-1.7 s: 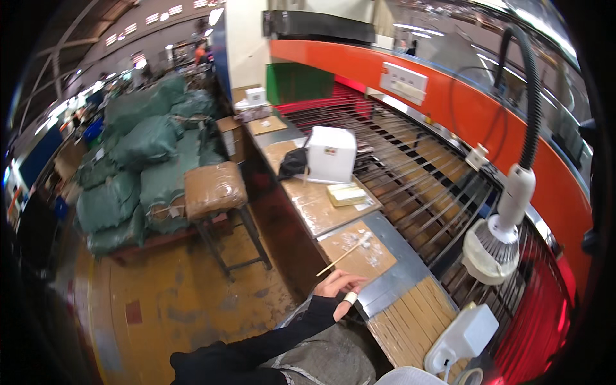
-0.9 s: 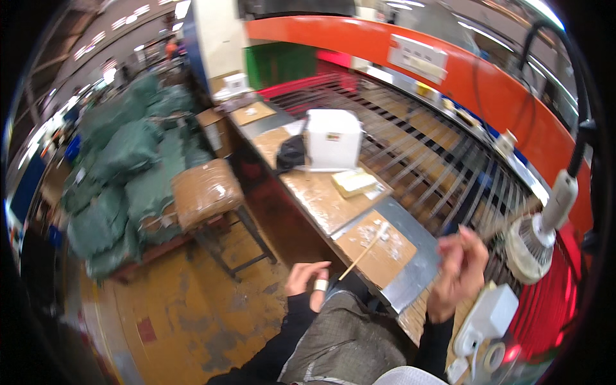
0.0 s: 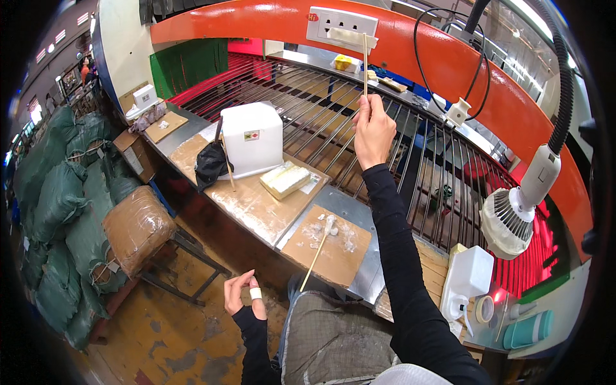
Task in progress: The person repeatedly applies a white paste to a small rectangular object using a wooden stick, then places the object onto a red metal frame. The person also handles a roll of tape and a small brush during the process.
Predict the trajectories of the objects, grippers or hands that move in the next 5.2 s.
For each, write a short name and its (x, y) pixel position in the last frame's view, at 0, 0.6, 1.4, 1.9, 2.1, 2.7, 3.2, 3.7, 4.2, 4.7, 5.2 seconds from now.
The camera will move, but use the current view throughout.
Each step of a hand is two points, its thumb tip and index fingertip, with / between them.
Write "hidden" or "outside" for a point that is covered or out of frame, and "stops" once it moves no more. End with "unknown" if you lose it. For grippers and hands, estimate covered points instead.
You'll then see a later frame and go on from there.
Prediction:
flat wooden stick: (366, 69) (363, 70) (352, 62) (335, 61) (337, 61) (343, 60) (359, 76) (357, 71) (329, 70) (327, 68) (412, 131)
left hand: (252, 280)/(251, 273) (254, 279)/(253, 272) (250, 279)/(252, 274) (249, 280)/(249, 275) (247, 282)/(247, 276) (245, 283)/(245, 278) (245, 283)/(245, 278) (251, 281)/(252, 276) (250, 283)/(250, 276) (250, 283)/(251, 277) (269, 214)/(262, 204)
right hand: (364, 97)/(361, 105) (352, 99)/(351, 110) (350, 92)/(348, 100) (336, 90)/(336, 97) (338, 88)/(337, 97) (343, 92)/(342, 98) (356, 108)/(353, 114) (358, 104)/(356, 112) (330, 100)/(329, 112) (332, 97)/(329, 109) (383, 175)/(371, 180)

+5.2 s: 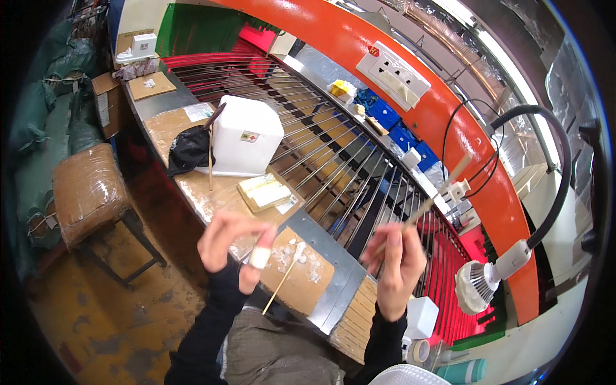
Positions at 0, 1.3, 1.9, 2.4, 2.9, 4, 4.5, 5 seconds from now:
flat wooden stick: (430, 200) (385, 271) (392, 274) (391, 275) (396, 273) (396, 279) stops
left hand: (266, 237)/(263, 226) (380, 96)/(379, 83) (376, 98)/(376, 84) (372, 96)/(379, 84) (372, 98)/(378, 78) (364, 103)/(379, 79) (367, 99)/(378, 74) (358, 104)/(377, 77)
right hand: (394, 230)/(378, 230) (363, 298)/(354, 300) (370, 302)/(361, 302) (370, 303)/(361, 304) (373, 303)/(363, 304) (373, 306)/(364, 309) stops

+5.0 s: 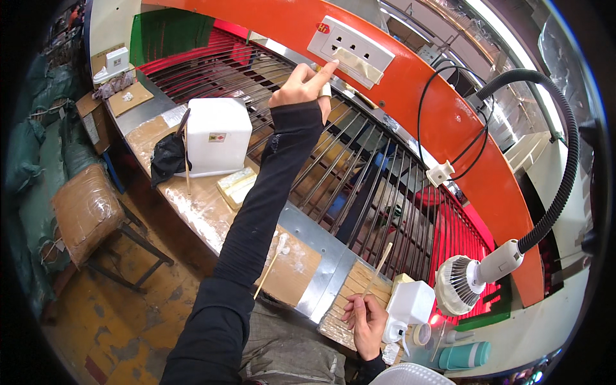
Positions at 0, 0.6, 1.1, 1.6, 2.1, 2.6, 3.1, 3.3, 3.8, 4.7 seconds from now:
flat wooden stick: (377, 270) (373, 264) (347, 84) (356, 82) (354, 85) (347, 88) (356, 100) (347, 97) (363, 105) (330, 87)
left hand: (320, 87)/(335, 55) (325, 90)/(339, 58) (226, 236)/(236, 215) (217, 251)/(225, 235) (208, 253)/(217, 236) (209, 253)/(218, 239) (208, 252)/(217, 238) (204, 254)/(212, 240) (195, 255)/(203, 242) (198, 258)/(206, 247)
right hand: (356, 300)/(347, 302) (351, 296)/(345, 296) (356, 126)/(357, 126) (369, 123)/(371, 121) (368, 125)/(372, 121) (362, 129)/(364, 129) (356, 140)/(351, 143) (343, 131)/(337, 138) (343, 132)/(331, 137) (321, 114)/(313, 122)

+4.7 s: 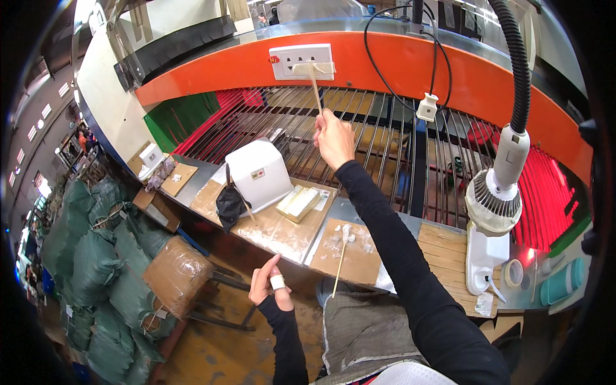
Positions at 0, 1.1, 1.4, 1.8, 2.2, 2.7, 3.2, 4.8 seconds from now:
flat wooden stick: (317, 92) (544, 271) (538, 277) (528, 277) stops
left hand: (272, 266)/(276, 255) (365, 253)/(367, 234) (398, 279)/(380, 255) (413, 288)/(387, 264) (426, 301)/(405, 274) (404, 292)/(388, 267) (395, 296)/(380, 271) (397, 304)/(386, 281)
right hand: (321, 117)/(320, 126) (532, 283)/(538, 275) (532, 298)/(536, 294) (527, 287)/(531, 283) (500, 295)/(501, 289) (509, 300)/(509, 289) stops

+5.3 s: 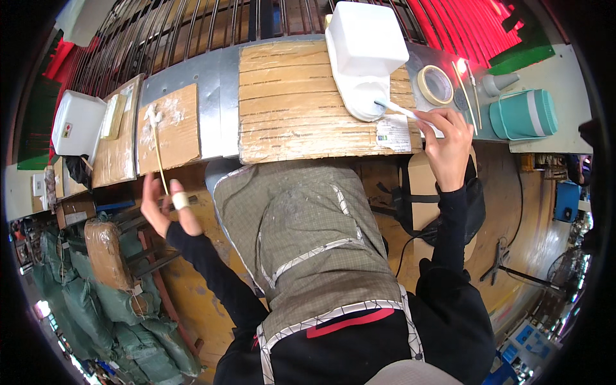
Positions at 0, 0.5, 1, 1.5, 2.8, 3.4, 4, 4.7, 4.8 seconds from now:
light blue toothbrush: (404, 112) (400, 122) (426, 105) (214, 103) (216, 97) (207, 122) (228, 140) (208, 99) (220, 103)
small paste-stained cardboard square: (168, 130) (168, 130) (171, 140) (180, 145) (184, 137) (187, 133) (189, 131) stops
long swab stick with white tip: (158, 152) (158, 152) (160, 166) (155, 173) (162, 158) (166, 153) (169, 150) (174, 145) (175, 146)
left hand: (176, 181)/(148, 176) (151, 169)/(152, 171) (157, 182)/(159, 178) (174, 167)/(175, 169) (170, 154)/(176, 162) (172, 153)/(176, 171) (172, 152)/(178, 168) stops
right hand: (422, 123)/(418, 114) (417, 130)/(416, 121) (439, 122)/(438, 112) (239, 108)/(229, 100) (233, 108)/(222, 105) (220, 121)/(213, 120) (237, 129)/(234, 126) (253, 109)/(227, 99) (242, 109)/(235, 103)

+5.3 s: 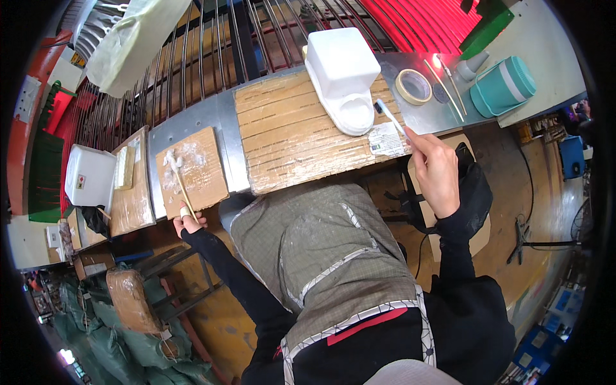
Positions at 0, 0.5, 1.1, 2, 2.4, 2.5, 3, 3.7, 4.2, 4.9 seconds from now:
light blue toothbrush: (393, 119) (370, 121) (392, 139) (439, 114) (460, 95) (461, 94) (461, 94) (461, 94) (461, 94) hidden
large taped cardboard sheet: (320, 130) (320, 130) (333, 127) (377, 119) (400, 118) (401, 114) (392, 114) stops
white plastic dispenser with cup: (343, 76) (343, 76) (343, 76) (379, 67) (407, 58) stops
grey plastic cone: (471, 66) (471, 66) (471, 66) (467, 61) (466, 59) (461, 46) (432, 76) (436, 71) (444, 63) (444, 63)
left hand: (177, 200)/(184, 213) (160, 217)/(143, 229) (298, 163)/(289, 143) (373, 104)/(324, 49) (409, 94)/(360, 42) (412, 91)/(363, 40) (411, 92)/(369, 39) (389, 145)/(382, 115) (69, 279)/(25, 222) (67, 182)/(36, 140)
right hand: (413, 146)/(403, 124) (395, 146)/(384, 127) (432, 111)/(432, 94) (470, 62)/(472, 54) (476, 48)/(473, 43) (478, 45)/(474, 38) (445, 64)/(439, 53) (465, 82)/(450, 55) unknown

